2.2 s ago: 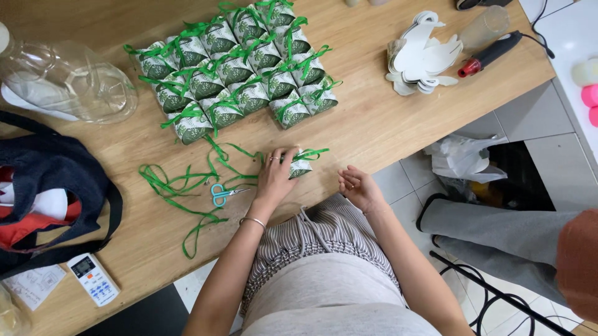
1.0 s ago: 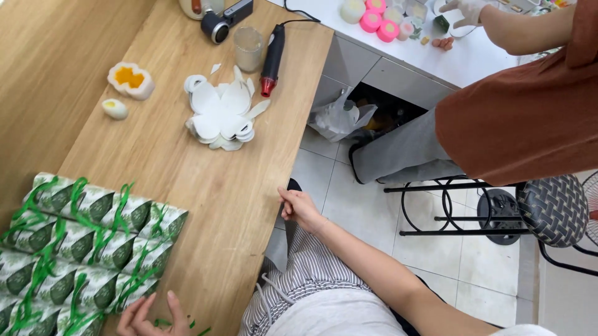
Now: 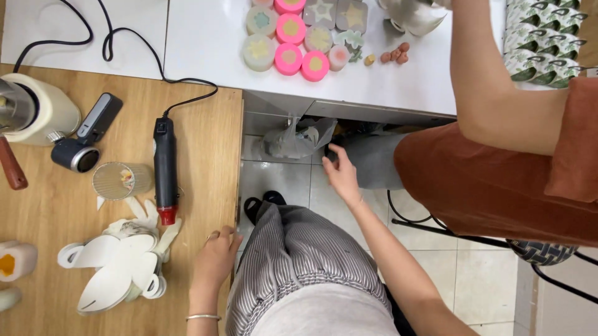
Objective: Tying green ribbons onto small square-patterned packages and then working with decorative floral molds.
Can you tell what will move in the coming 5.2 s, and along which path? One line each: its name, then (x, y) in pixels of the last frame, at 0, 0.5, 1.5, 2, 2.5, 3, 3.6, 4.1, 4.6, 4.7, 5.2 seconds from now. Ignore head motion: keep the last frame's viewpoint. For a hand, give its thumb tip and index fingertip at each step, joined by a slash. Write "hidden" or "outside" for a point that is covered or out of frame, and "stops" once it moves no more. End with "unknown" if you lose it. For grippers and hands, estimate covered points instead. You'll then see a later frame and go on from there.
round translucent white silicone flower mold: (319, 39) (319, 39) (319, 39) (319, 39) (319, 39) (323, 61) (327, 48) (280, 95) (268, 99) (263, 106) (239, 162)
cream wax flower with colored speckles: (319, 38) (319, 38) (319, 38) (319, 38) (319, 38) (322, 62) (326, 49) (276, 98) (269, 101) (264, 108) (243, 161)
left hand: (239, 237)/(229, 234) (244, 206)/(232, 207) (271, 163)/(258, 164) (271, 168)/(259, 170) (272, 167)/(259, 169) (271, 169)/(258, 172) (281, 146)/(269, 150) (291, 71)/(279, 74) (249, 79)/(253, 85) (236, 89)/(248, 93) (207, 148)/(221, 151)
right hand: (323, 159)/(331, 146) (316, 84)/(325, 60) (319, 101)/(328, 75) (318, 67)/(329, 51) (318, 68)/(329, 54) (314, 69)/(339, 49) (315, 61)/(341, 35) (290, 110)/(289, 51) (280, 84)/(275, 90) (275, 88)/(271, 96) (240, 141)/(242, 155)

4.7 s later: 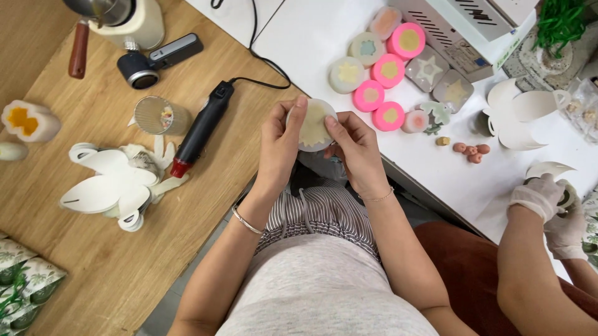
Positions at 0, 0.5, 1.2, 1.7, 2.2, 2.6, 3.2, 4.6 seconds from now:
round translucent white silicone flower mold: (313, 124) (238, 178) (174, 215) (172, 215) (196, 225) (198, 219) (199, 223) (185, 218)
cream wax flower with colored speckles: (313, 124) (238, 180) (171, 217) (169, 218) (195, 227) (197, 220) (200, 224) (186, 220)
left hand: (296, 102)/(306, 109) (235, 145)/(247, 151) (165, 190)/(188, 186) (158, 196)/(183, 190) (204, 213)/(218, 204) (193, 207)/(211, 202) (204, 206)/(213, 202) (183, 200)/(205, 196)
right hand: (333, 121)/(325, 123) (269, 156)/(264, 165) (218, 193)/(207, 189) (215, 193)/(210, 200) (228, 189)/(219, 187) (233, 184)/(226, 191) (231, 192)/(235, 204) (234, 194)/(220, 201)

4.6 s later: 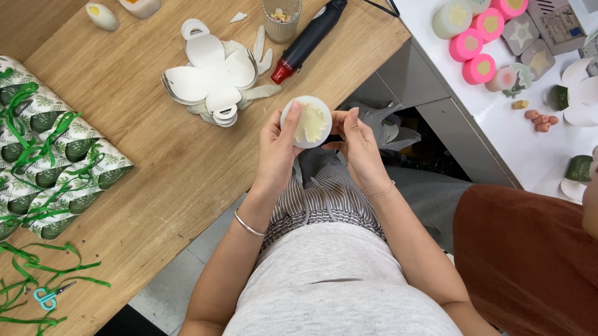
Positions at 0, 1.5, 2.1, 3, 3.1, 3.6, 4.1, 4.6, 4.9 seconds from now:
round translucent white silicone flower mold: (306, 121) (320, 122) (319, 125) (324, 123) (324, 123) (320, 134) (317, 124) (331, 124) (329, 128)
cream wax flower with colored speckles: (309, 122) (320, 122) (318, 125) (326, 122) (326, 122) (320, 131) (315, 123) (332, 126) (331, 131)
left hand: (292, 107)/(306, 111) (287, 107)/(319, 108) (288, 108)/(318, 110) (294, 111)/(324, 116) (297, 111)/(324, 118) (303, 122)/(316, 117) (289, 118)/(303, 113) (301, 111)/(317, 94) (309, 117)/(322, 113)
right hand: (351, 111)/(322, 120) (352, 111)/(324, 113) (350, 112)/(323, 116) (353, 112)/(328, 116) (352, 113)/(329, 115) (341, 110)/(321, 124) (341, 106)/(322, 116) (367, 108)/(338, 111) (359, 108)/(334, 121)

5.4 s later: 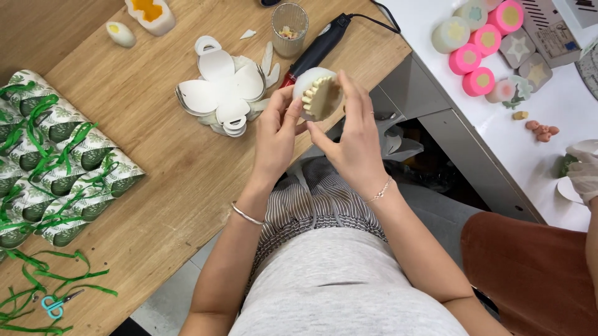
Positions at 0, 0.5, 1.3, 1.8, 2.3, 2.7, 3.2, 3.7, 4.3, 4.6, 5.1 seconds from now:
round translucent white silicone flower mold: (316, 93) (315, 97) (325, 96) (325, 94) (323, 88) (303, 89) (285, 116) (284, 119) (341, 96) (343, 93) (326, 103)
cream wax flower with colored speckles: (321, 98) (327, 103) (342, 105) (347, 101) (353, 99) (356, 102) (361, 107) (395, 80) (432, 53) (405, 61) (373, 64)
left hand: (298, 99)/(304, 89) (299, 107)/(310, 95) (308, 103)/(317, 95) (310, 98)/(320, 91) (321, 94)/(319, 88) (301, 94)/(291, 85) (263, 119)/(270, 114) (267, 124)/(268, 122) (326, 98)/(325, 96) (330, 97)/(328, 96) (317, 113)/(312, 110)
right hand: (309, 125)/(345, 72) (310, 124)/(337, 75) (312, 120)/(345, 79) (314, 113)/(342, 77) (321, 110)/(347, 82) (391, 87)/(347, 73) (406, 85)/(352, 77) (439, 61)/(392, 46) (469, 36)/(430, 23) (427, 42)/(400, 38) (391, 44)/(369, 55)

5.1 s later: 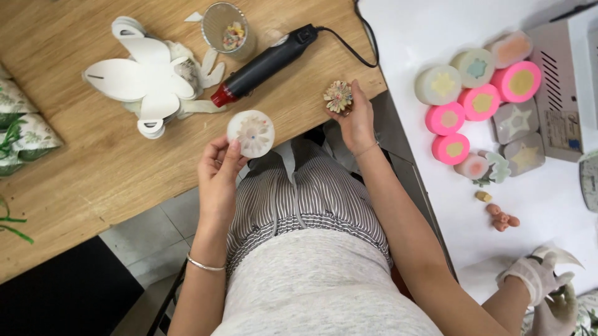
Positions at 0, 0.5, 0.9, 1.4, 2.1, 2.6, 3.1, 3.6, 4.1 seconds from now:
round translucent white silicone flower mold: (250, 133) (256, 133) (282, 120) (301, 108) (307, 89) (302, 80) (305, 81) (306, 76) (306, 76)
cream wax flower with colored speckles: (338, 96) (328, 87) (323, 74) stops
left hand: (232, 143)/(236, 136) (237, 143)/(243, 141) (269, 124)/(266, 102) (290, 83)/(299, 99) (305, 55)/(301, 73) (302, 52)/(291, 73) (300, 54)/(296, 71) (307, 47)/(301, 60) (312, 51)/(299, 67)
right hand: (358, 82)/(338, 85) (326, 90)/(337, 70) (291, 111)/(287, 97) (315, 100)/(314, 89) (312, 71)/(307, 80) (320, 63)/(310, 72) (311, 76)/(316, 65) (315, 72)/(313, 72) (313, 73)/(311, 76)

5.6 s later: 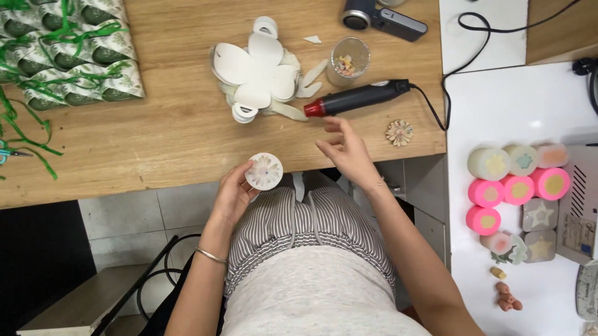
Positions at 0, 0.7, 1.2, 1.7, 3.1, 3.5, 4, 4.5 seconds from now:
round translucent white silicone flower mold: (264, 172) (193, 185) (177, 190) (209, 173) (368, 137) (367, 138) (360, 136) (363, 136)
left hand: (248, 163)/(256, 164) (179, 173)/(187, 170) (170, 174)/(181, 172) (201, 170)/(210, 157) (368, 161)/(369, 123) (368, 160)/(370, 126) (362, 160)/(361, 124) (368, 157)/(362, 123)
right hand: (320, 145)/(328, 121) (272, 96)/(280, 89) (276, 47)/(282, 34) (255, 44)/(270, 34) (386, 142)/(381, 134) (377, 141)/(376, 138) (382, 143)/(382, 138) (376, 146)/(374, 138)

